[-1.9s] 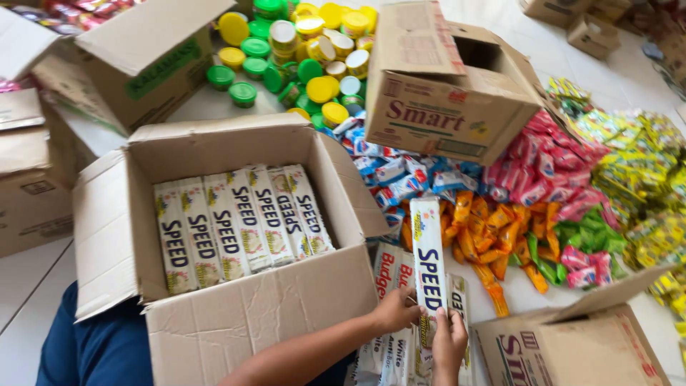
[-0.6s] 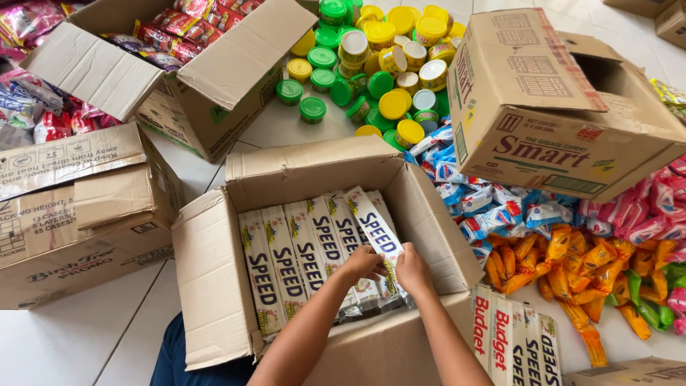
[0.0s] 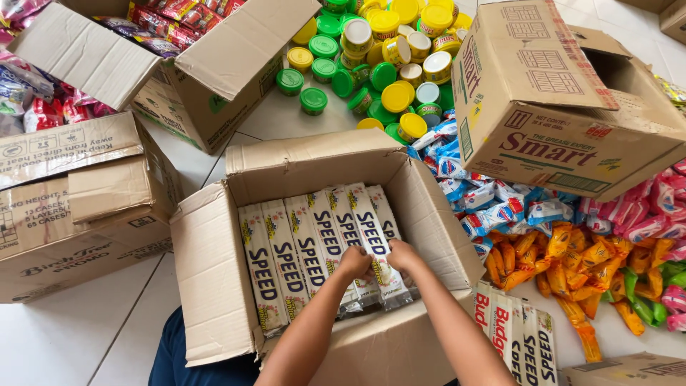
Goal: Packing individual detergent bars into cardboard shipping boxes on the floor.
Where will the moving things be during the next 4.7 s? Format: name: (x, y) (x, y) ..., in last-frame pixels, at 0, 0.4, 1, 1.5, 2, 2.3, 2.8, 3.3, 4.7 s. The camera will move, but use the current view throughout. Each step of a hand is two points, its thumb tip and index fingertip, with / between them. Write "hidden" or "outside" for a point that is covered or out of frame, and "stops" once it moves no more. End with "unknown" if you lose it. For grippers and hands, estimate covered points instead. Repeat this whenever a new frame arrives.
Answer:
white Speed detergent bar: (547, 354) (547, 354) (547, 354) (547, 354) (547, 354) (547, 354) (547, 354) (547, 354) (544, 334)
left hand: (373, 257)/(371, 260) (372, 260)/(370, 260) (377, 280)/(368, 257) (382, 289)/(363, 259) (383, 288)/(364, 258) (381, 276)/(372, 254) (506, 343)/(506, 318) outside outside/(529, 380)
right hand: (388, 255)/(386, 250) (387, 252)/(384, 243) (376, 258)/(384, 235) (379, 261)/(382, 233) (375, 253)/(374, 238) (401, 250)/(396, 239) outside outside outside/(557, 377)

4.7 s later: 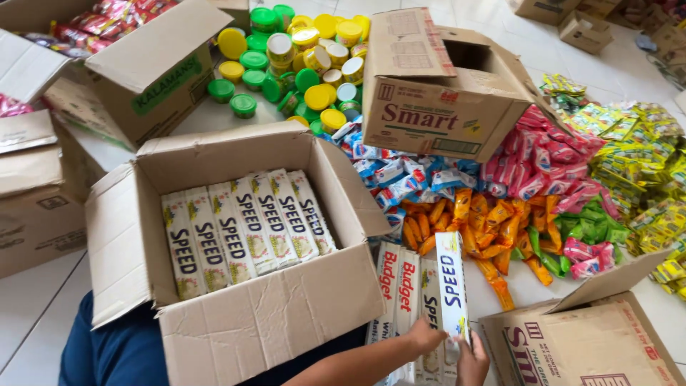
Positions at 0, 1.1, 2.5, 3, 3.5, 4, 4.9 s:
white Speed detergent bar: (452, 288) (327, 207) (323, 208) (319, 207) (313, 208) stops
white Speed detergent bar: hidden (451, 306) (451, 306) (451, 306) (451, 306) (451, 306) (444, 320)
left hand: (447, 335)/(438, 328) (333, 222)/(333, 234) (336, 242)/(336, 235) (334, 243)/(334, 238) (342, 223)/(348, 217) (434, 320)/(437, 314) (433, 349)/(430, 343)
right hand: (460, 337)/(469, 329) (344, 218)/(341, 222) (338, 230)/(338, 219) (335, 231)/(334, 216) (369, 245)/(364, 236) (459, 342)/(458, 336) (429, 339)/(438, 343)

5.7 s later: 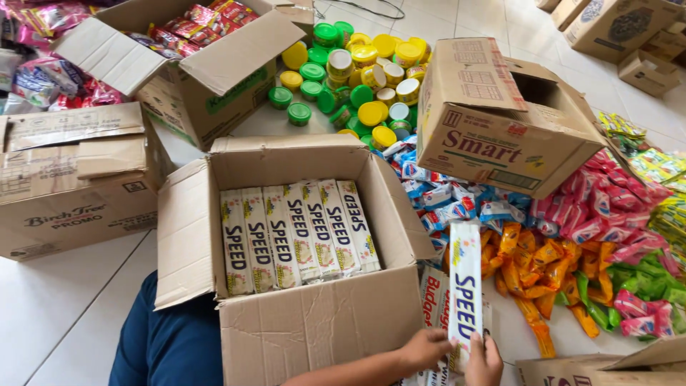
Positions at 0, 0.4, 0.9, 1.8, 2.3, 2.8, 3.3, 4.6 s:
white Speed detergent bar: (465, 295) (381, 245) (278, 229) (261, 227) (265, 228) (261, 223) (258, 233) (258, 233)
white Speed detergent bar: hidden (458, 312) (458, 312) (458, 312) (458, 312) (458, 312) (458, 312) (493, 335)
left hand: (455, 347)/(459, 345) (376, 255)/(379, 254) (279, 237)/(283, 238) (263, 230)/(245, 233) (268, 234)/(252, 233) (271, 235)/(260, 237) (279, 229)/(270, 223) (478, 364)/(471, 360)
right hand: (476, 335)/(473, 330) (403, 271)/(397, 269) (294, 235)/(295, 243) (251, 253)/(256, 261) (262, 256)/(257, 256) (258, 249)/(252, 252) (293, 248)/(289, 230) (483, 363)/(500, 366)

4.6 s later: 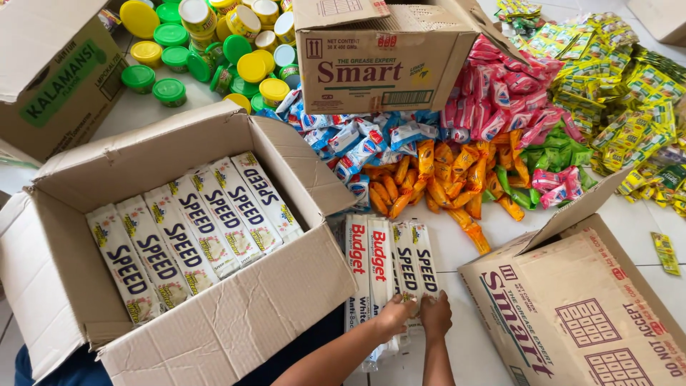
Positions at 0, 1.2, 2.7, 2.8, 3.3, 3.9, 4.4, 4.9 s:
white Speed detergent bar: (426, 268) (416, 268) (147, 233) (152, 233) (147, 241) (144, 242) (150, 238) (140, 252)
left hand: (415, 301)/(411, 298) (409, 311)/(408, 301) (174, 259)/(173, 252) (175, 261)/(170, 254) (175, 269)/(165, 260) (175, 271)/(174, 263) (180, 270)/(181, 263) (189, 247)/(186, 225)
right hand: (424, 294)/(441, 291) (415, 293)/(415, 288) (167, 252)/(175, 244) (166, 254)/(176, 245) (158, 264)/(169, 250) (166, 264)/(172, 248) (163, 264)/(176, 247) (237, 249)/(233, 238)

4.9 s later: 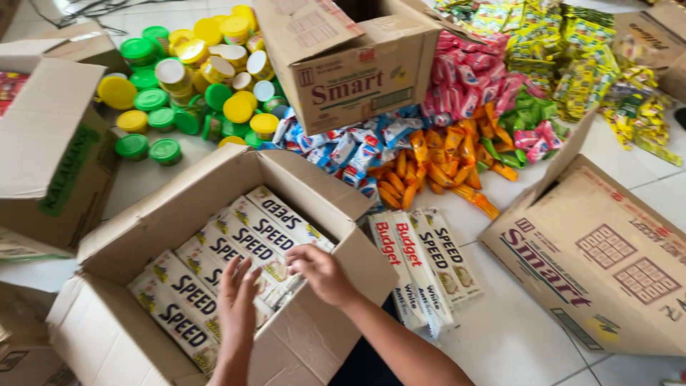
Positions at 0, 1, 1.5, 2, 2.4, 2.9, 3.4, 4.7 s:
white Speed detergent bar: (452, 254) (444, 246) (440, 250) (441, 248) (410, 242) (332, 233) (249, 257) (215, 265)
left hand: (249, 276)/(237, 257) (436, 273)/(437, 270) (438, 282)/(442, 277) (441, 278)/(435, 276) (424, 274)/(417, 276) (351, 256)/(351, 265) (265, 265)/(274, 278) (229, 284)/(227, 283)
right hand: (297, 264)/(288, 256) (449, 267)/(460, 263) (447, 272)/(459, 271) (454, 267)/(455, 266) (433, 262)/(429, 260) (362, 246)/(356, 247) (276, 255)/(278, 258) (241, 275)/(238, 266)

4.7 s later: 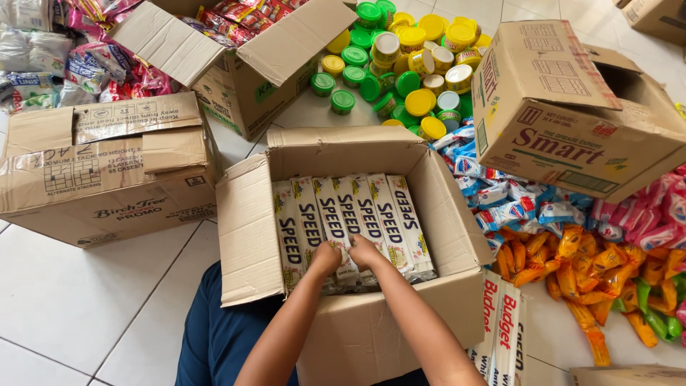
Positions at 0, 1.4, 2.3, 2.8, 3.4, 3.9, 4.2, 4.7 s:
white Speed detergent bar: (519, 343) (519, 343) (519, 343) (518, 342) (519, 339) (532, 338) (513, 307) (417, 251)
left hand: (338, 248)/(334, 246) (345, 246)/(341, 242) (525, 357)/(526, 355) (514, 357)/(516, 359) (509, 356)/(509, 355) (528, 368)/(518, 367) (521, 352)/(515, 349) (432, 278)/(432, 285)
right hand: (347, 248)/(347, 239) (367, 231)/(364, 221) (555, 375)/(553, 367) (522, 369)/(537, 374) (527, 371)/(530, 369) (541, 380)/(537, 374) (532, 357)/(528, 348) (449, 278)/(441, 271)

